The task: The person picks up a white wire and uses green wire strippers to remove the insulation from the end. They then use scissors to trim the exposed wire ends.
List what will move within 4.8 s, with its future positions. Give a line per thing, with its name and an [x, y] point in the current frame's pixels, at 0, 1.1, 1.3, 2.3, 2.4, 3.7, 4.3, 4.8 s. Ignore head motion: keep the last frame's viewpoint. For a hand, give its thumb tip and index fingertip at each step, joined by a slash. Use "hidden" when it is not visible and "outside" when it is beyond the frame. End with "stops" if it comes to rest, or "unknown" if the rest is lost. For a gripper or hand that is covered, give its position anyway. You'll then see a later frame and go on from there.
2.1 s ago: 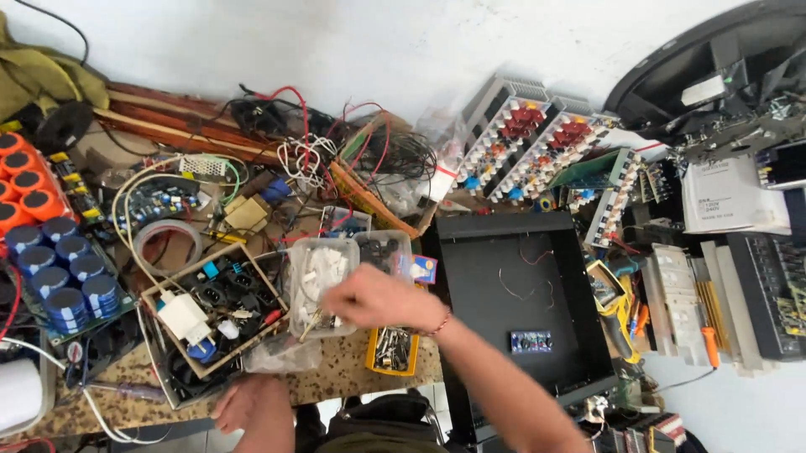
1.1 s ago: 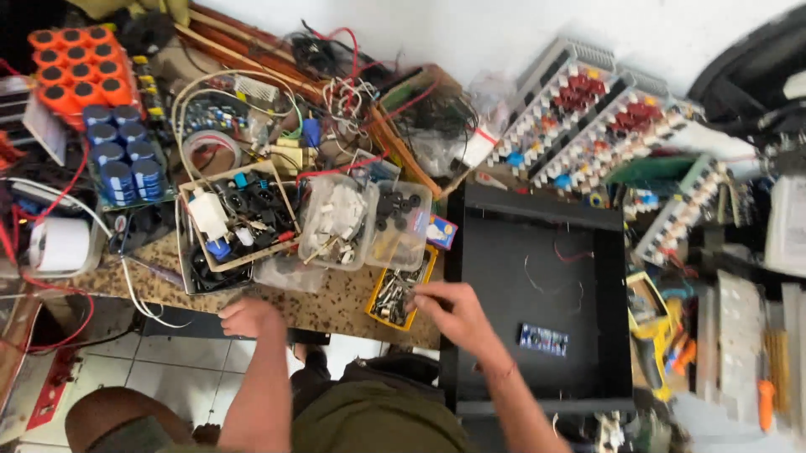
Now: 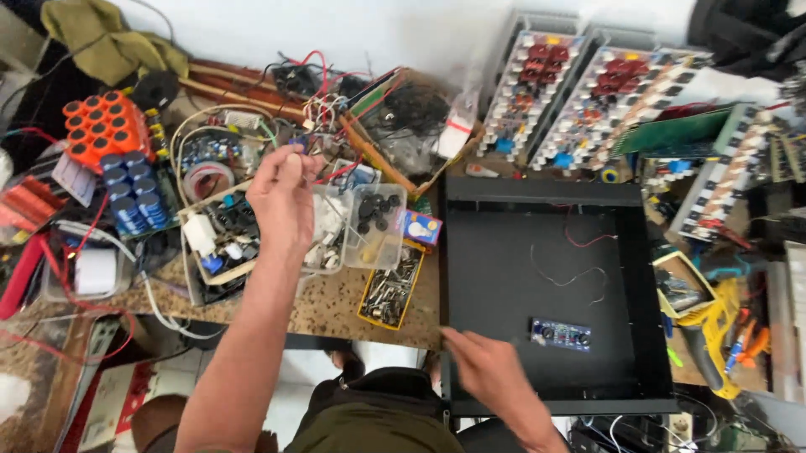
thin white wire with connectors: [384, 277] [525, 311] [515, 328] [385, 404] [387, 398] [472, 431] [441, 397] outside
left hand: [296, 159]/[298, 151] [442, 263]/[432, 231] [301, 304]/[292, 280] [278, 422]/[272, 420] [287, 412]/[282, 408] [473, 433]/[467, 417] [477, 404]/[473, 396] [520, 452]/[519, 446]
right hand: [454, 349]/[441, 327] [603, 360]/[593, 348] [617, 344]/[587, 330] [467, 340]/[463, 320] [459, 319]/[460, 306] [463, 316]/[462, 311] [494, 351]/[494, 333] outside/[553, 436]

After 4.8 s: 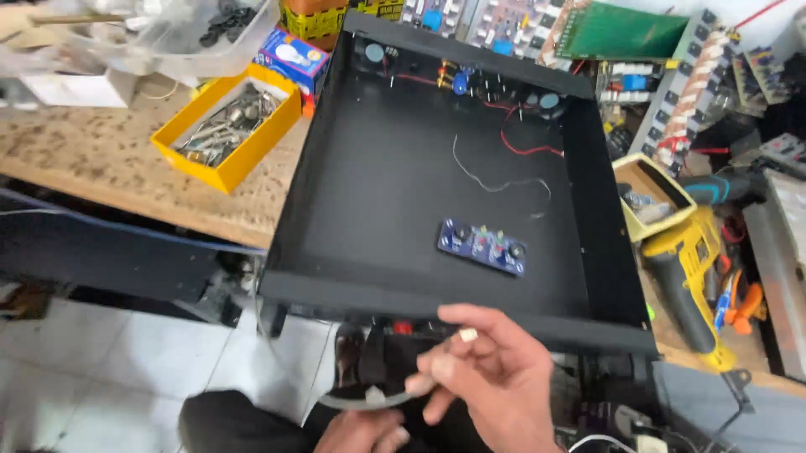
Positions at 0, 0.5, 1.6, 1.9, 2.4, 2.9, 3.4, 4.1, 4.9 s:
thin white wire with connectors: [334, 401] outside outside outside [417, 437] [430, 420] outside outside outside
green-handled wire strippers: [625, 286] [625, 286] [625, 286] [625, 286] [625, 286] [625, 286] [622, 287] outside [514, 451]
left hand: [396, 433]/[397, 426] outside unknown
right hand: [435, 358]/[437, 315] [496, 443]/[495, 431] [402, 446]/[397, 447] outside outside [695, 374]/[687, 368] [632, 317]/[642, 303] outside outside

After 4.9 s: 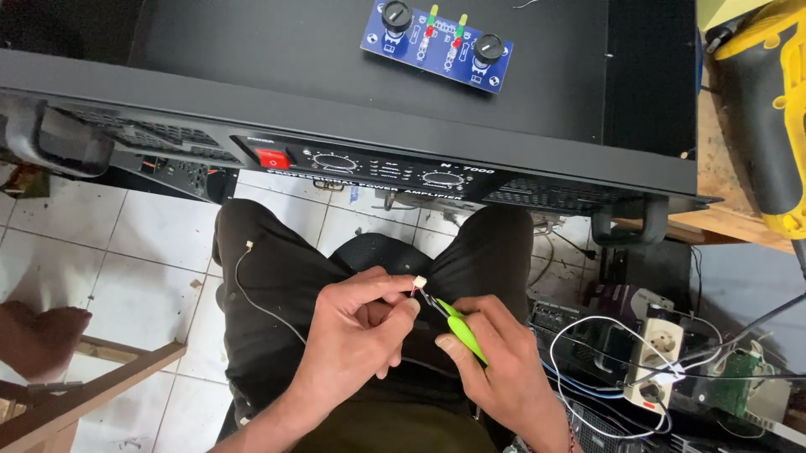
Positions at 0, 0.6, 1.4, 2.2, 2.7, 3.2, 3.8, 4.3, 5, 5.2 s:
thin white wire with connectors: [297, 335] [289, 340] [272, 325] [407, 322] [414, 290] [363, 274] [336, 279] [347, 274] [368, 257] [379, 254]
green-handled wire strippers: [460, 327] [455, 322] [449, 332] [436, 288] [451, 292] [457, 344] [453, 337] [447, 341] [626, 297] [598, 308]
left hand: [413, 304]/[427, 292] [410, 305]/[425, 296] [407, 315]/[419, 311] [390, 322]/[431, 314] [403, 319]/[415, 313] [401, 317]/[413, 308] [399, 322]/[417, 316] [401, 317]/[422, 308] [405, 314]/[417, 308] [415, 313]/[426, 308]
right hand: [445, 336]/[460, 335] [442, 331]/[459, 330] [437, 337]/[442, 354] [427, 304]/[425, 329] [444, 307]/[428, 315] [446, 359]/[449, 349] [443, 347]/[440, 346] [443, 345]/[440, 366] [612, 300]/[592, 302] [568, 302]/[556, 302]

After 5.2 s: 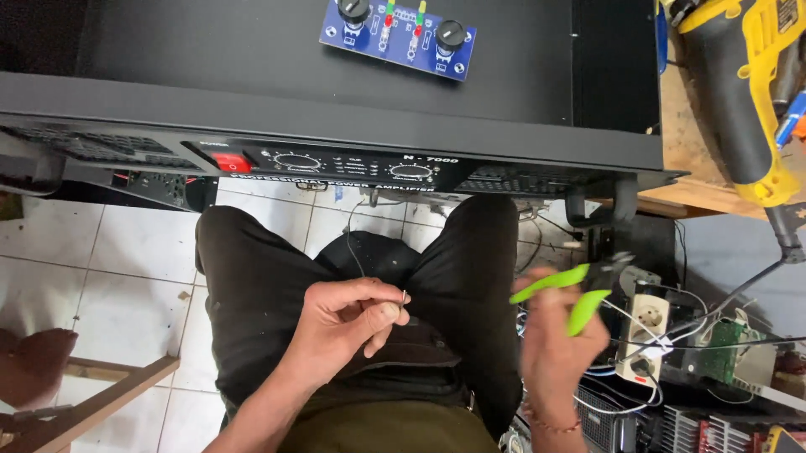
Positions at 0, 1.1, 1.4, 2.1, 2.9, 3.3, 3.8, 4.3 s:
thin white wire with connectors: [354, 252] [384, 264] [367, 262] [384, 264] [398, 267] [408, 280] [408, 275] [406, 282]
green-handled wire strippers: [577, 289] [470, 288] [459, 281] [468, 275] [454, 293] [448, 308] [453, 290] [441, 286]
right hand: [548, 286]/[537, 287] [426, 301]/[423, 291] [422, 295]/[415, 296] [431, 285]/[418, 276] [425, 295]/[412, 294] [419, 301]/[415, 303] [429, 289]/[416, 284] [422, 289]/[414, 296]

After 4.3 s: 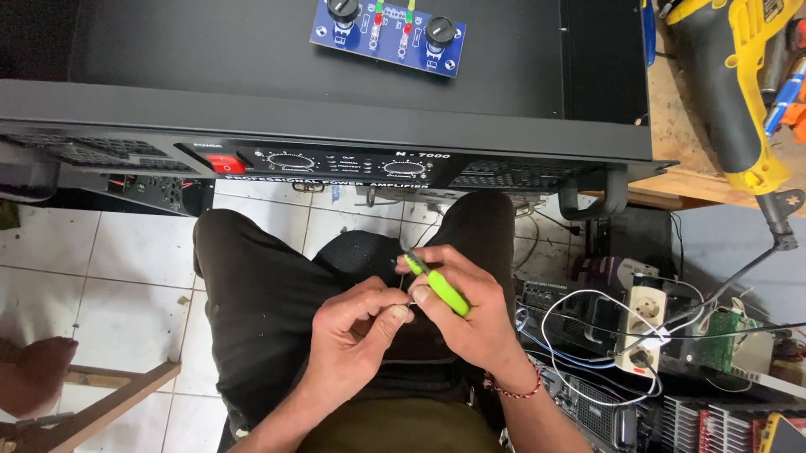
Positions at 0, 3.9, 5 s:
thin white wire with connectors: [402, 279] [410, 266] [366, 285]
green-handled wire strippers: [436, 282] [665, 121] [665, 121]
black and orange scissors: hidden [654, 341] [343, 344]
left hand: [405, 309]/[413, 310] [400, 314]/[405, 306] [321, 311]/[327, 306]
right hand: [418, 286]/[410, 292] [698, 438]/[796, 338] [369, 362]/[366, 338]

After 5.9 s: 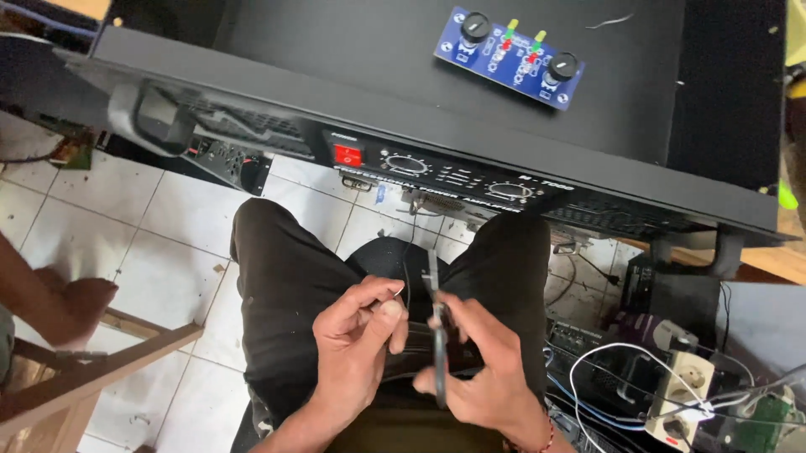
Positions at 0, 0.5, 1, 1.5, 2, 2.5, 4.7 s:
thin white wire with connectors: [407, 274] [446, 270] [434, 274] [425, 276] [424, 276] [437, 290] [426, 337]
black and orange scissors: [437, 321] [441, 323] [436, 319] [431, 324] [428, 326] [426, 333] [459, 325]
left hand: [395, 308]/[402, 287] [416, 312]/[424, 297] [412, 313]/[417, 301] [409, 314]/[414, 305] [405, 315]/[410, 305] [397, 314]/[410, 314] unknown
right hand: [409, 371]/[437, 296] [416, 360]/[450, 299] [413, 351]/[443, 297] [413, 349]/[440, 303] [409, 356]/[436, 311] [408, 365]/[435, 313] [441, 357]/[466, 313]

